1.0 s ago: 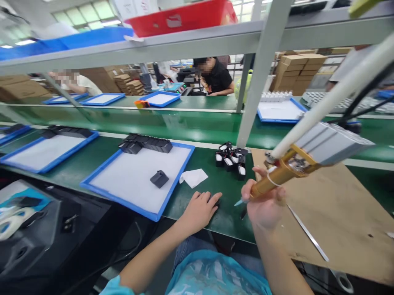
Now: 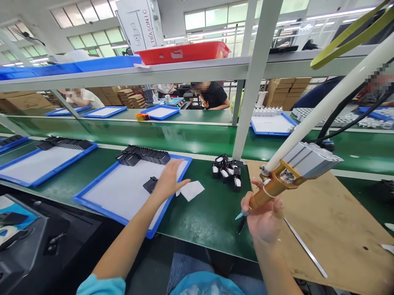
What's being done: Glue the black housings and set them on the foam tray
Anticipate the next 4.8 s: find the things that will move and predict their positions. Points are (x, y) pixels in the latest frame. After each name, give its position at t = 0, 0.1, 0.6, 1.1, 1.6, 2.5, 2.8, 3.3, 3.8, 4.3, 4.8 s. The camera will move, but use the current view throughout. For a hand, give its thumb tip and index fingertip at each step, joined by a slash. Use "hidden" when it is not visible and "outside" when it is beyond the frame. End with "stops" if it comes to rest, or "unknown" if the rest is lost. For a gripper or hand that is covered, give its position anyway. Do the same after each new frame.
gold pneumatic glue dispenser: (281, 179) (282, 178) (284, 180) (284, 180) (270, 174) (266, 174) (265, 173) (260, 175) (263, 175) (273, 177) (275, 179)
black plastic housing: (216, 171) (216, 171) (209, 193) (209, 219) (213, 219) (210, 221) (209, 221) (214, 218) (210, 217) (211, 214) (214, 217)
left hand: (188, 179)/(184, 160) (207, 182)/(204, 160) (211, 207)/(212, 181) (213, 234)/(217, 210) (215, 229)/(219, 206) (214, 228)/(208, 219) (214, 228)/(208, 220) (219, 224)/(214, 213) (213, 225)/(210, 215) (214, 211)/(217, 205) (215, 217)/(221, 204)
right hand: (282, 200)/(264, 186) (282, 200)/(263, 186) (285, 203)/(264, 189) (279, 203)/(262, 185) (242, 192)/(242, 176) (245, 196)/(238, 187) (246, 197)/(239, 180) (239, 200)/(231, 185) (253, 201)/(238, 183) (262, 201)/(248, 185) (265, 202)/(250, 187)

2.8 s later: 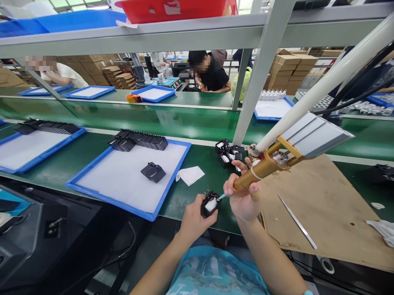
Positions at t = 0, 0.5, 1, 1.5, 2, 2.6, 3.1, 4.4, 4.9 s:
gold pneumatic glue dispenser: (275, 157) (270, 160) (272, 159) (282, 161) (283, 163) (286, 164) (289, 168) (291, 165) (292, 164)
black plastic housing: (150, 170) (150, 170) (150, 170) (150, 170) (150, 170) (150, 170) (150, 170) (141, 194) (147, 181)
black plastic housing: (157, 174) (157, 174) (157, 174) (157, 174) (157, 174) (157, 174) (157, 174) (158, 187) (158, 177)
black plastic housing: (210, 204) (214, 201) (210, 200) (213, 197) (218, 200) (218, 200) (201, 194) (164, 184) (157, 176)
left hand: (215, 210)/(209, 203) (220, 207)/(214, 197) (213, 207)/(211, 198) (215, 195)/(218, 189) (216, 200)/(221, 188) (218, 200)/(217, 190) (205, 195)/(201, 180) (130, 187)/(160, 164) (152, 172)/(158, 159)
right hand: (253, 182)/(245, 165) (246, 185)/(236, 170) (260, 186)/(244, 168) (269, 186)/(254, 169) (272, 186)/(255, 172) (274, 186)/(260, 173) (279, 189)/(263, 174) (282, 185)/(269, 169) (283, 180)/(275, 170)

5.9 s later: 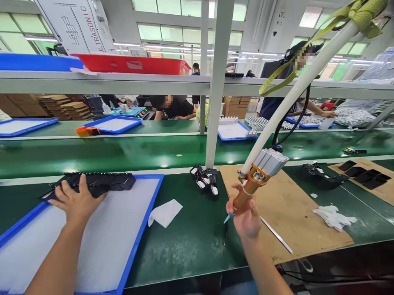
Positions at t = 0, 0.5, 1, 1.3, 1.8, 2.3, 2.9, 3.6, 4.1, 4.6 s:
gold pneumatic glue dispenser: (254, 179) (257, 184) (258, 182) (259, 181) (258, 180) (243, 181) (240, 182) (236, 183) (238, 181) (226, 184)
black plastic housing: (82, 190) (80, 199) hidden hidden hidden hidden hidden hidden hidden hidden
black plastic housing: (91, 190) (89, 199) hidden hidden hidden hidden hidden hidden hidden hidden
black plastic housing: (196, 172) (199, 173) (191, 229) (193, 243) (194, 237) (188, 244) (192, 249) (195, 245) (201, 240) (201, 228)
left hand: (109, 187)/(86, 176) (196, 177)/(198, 163) (182, 237)/(188, 207) (198, 247)/(194, 215) (201, 235)/(199, 227) (192, 246)/(187, 235) (198, 252)/(191, 238) (201, 245)/(195, 235) (203, 244)/(197, 232) (192, 227)/(188, 215)
right hand: (252, 200)/(244, 188) (254, 204)/(247, 192) (255, 206)/(247, 195) (253, 206)/(244, 195) (251, 205)/(241, 195) (235, 208)/(225, 196) (225, 211)/(216, 199) (224, 213)/(215, 194) (233, 213)/(214, 198) (239, 209)/(224, 193)

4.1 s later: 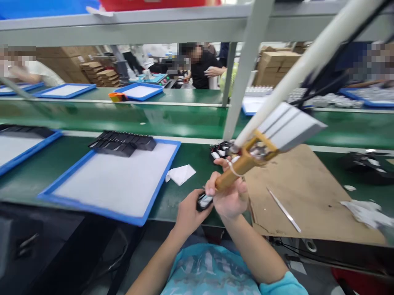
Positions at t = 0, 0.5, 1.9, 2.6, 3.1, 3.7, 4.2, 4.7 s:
gold pneumatic glue dispenser: (254, 152) (239, 155) (274, 157) (271, 159) (275, 160) (268, 155) (252, 150) (253, 151)
black plastic housing: (204, 200) (198, 189) (204, 199) (134, 174) stops
black plastic housing: hidden hidden (217, 156) (217, 156) (211, 160) (203, 199) (202, 200) (201, 202)
left hand: (207, 205)/(204, 195) (200, 190)/(197, 181) (204, 198)/(205, 187) (160, 164)/(151, 150) (213, 169)/(206, 150) (209, 209)/(204, 187) (203, 204)/(200, 196) (204, 206)/(200, 196)
right hand: (241, 183)/(224, 167) (249, 181)/(235, 164) (266, 181)/(253, 169) (270, 181)/(257, 169) (272, 184)/(259, 170) (260, 181)/(248, 170) (234, 176)/(229, 164) (234, 176)/(228, 166)

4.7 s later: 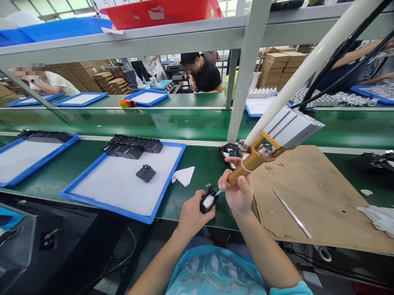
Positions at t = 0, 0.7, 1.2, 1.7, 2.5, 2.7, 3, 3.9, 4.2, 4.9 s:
gold pneumatic glue dispenser: (260, 151) (256, 151) (256, 152) (270, 152) (273, 154) (272, 154) (273, 155) (276, 155) (278, 158) (280, 162)
black plastic housing: (208, 200) (211, 199) (212, 200) (209, 190) (211, 193) (211, 194) (214, 194) (152, 175) stops
black plastic housing: hidden hidden hidden hidden hidden hidden (225, 152) (225, 152) (225, 152) (217, 162)
left hand: (211, 205)/(207, 196) (217, 204)/(211, 194) (217, 204)/(213, 191) (214, 193)/(216, 182) (211, 197)/(218, 186) (212, 197)/(216, 191) (212, 195)/(217, 193) (158, 176)/(156, 165) (172, 169)/(170, 158) (219, 173)/(214, 151)
right hand: (240, 175)/(235, 165) (238, 177)/(231, 161) (246, 180)/(231, 165) (259, 175)/(247, 162) (264, 174)/(250, 165) (264, 175)/(249, 164) (265, 175)/(252, 165) (269, 177)/(257, 166) (271, 180)/(257, 170) (275, 185)/(260, 172)

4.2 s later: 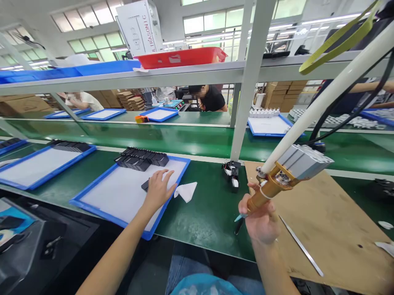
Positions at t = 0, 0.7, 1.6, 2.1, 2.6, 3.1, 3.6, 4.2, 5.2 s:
gold pneumatic glue dispenser: (277, 179) (279, 184) (261, 174) (266, 177) (260, 174) (258, 178) (267, 173) (271, 174) (273, 176)
black plastic housing: (227, 170) (219, 179) (212, 220) (211, 220) (211, 219) (213, 221) (208, 215) (211, 215) (213, 218)
left hand: (175, 183)/(175, 172) (222, 191)/(218, 168) (216, 228)/(212, 219) (217, 229)/(212, 219) (217, 227)/(212, 218) (220, 226)/(215, 215) (215, 223)/(214, 208) (211, 216)/(217, 209) (215, 226)/(223, 214)
right hand: (271, 201)/(257, 190) (274, 207)/(260, 192) (248, 198)/(241, 184) (246, 200)/(240, 190) (246, 200)/(235, 185) (244, 203)/(232, 188) (257, 198)/(243, 185) (260, 197)/(247, 183) (264, 199)/(251, 188)

